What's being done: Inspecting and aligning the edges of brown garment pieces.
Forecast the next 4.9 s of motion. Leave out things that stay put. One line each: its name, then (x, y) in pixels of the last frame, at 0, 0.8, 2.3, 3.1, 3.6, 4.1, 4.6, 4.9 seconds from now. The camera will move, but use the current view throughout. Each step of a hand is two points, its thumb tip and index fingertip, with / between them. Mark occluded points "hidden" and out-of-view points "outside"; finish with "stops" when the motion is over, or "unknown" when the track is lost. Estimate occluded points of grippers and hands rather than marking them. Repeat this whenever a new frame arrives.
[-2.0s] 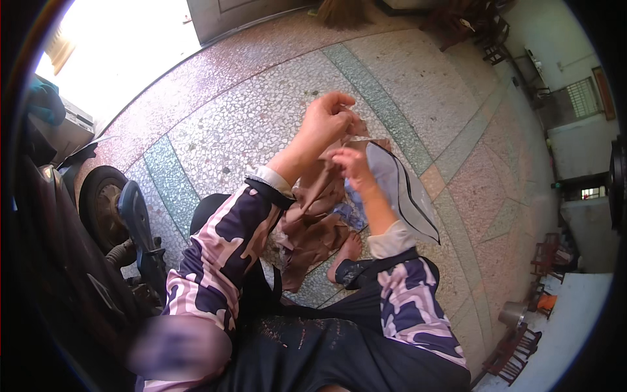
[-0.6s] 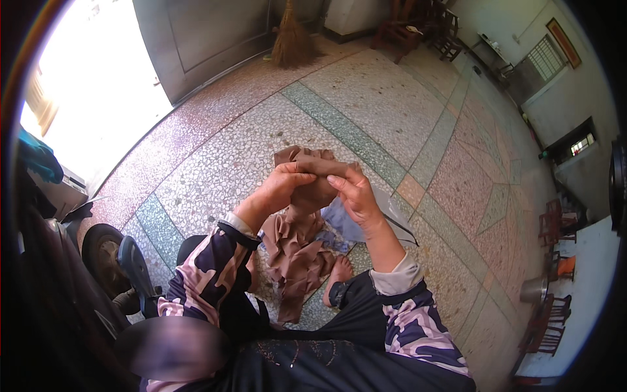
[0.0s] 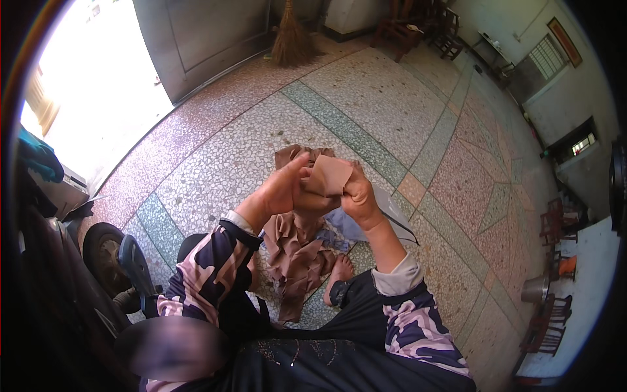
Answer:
brown fabric piece: (321, 188) (326, 192) (325, 196) (325, 198) (327, 199) (324, 197) (327, 195) (322, 201)
left hand: (307, 154)/(324, 174) (319, 177)/(326, 172) (319, 179)/(321, 174) (321, 177)/(323, 174) (325, 183)/(324, 179) (320, 178)/(321, 173) (315, 173)/(323, 169) (315, 179)/(322, 176)
right hand: (343, 183)/(326, 173) (343, 177)/(337, 171) stops

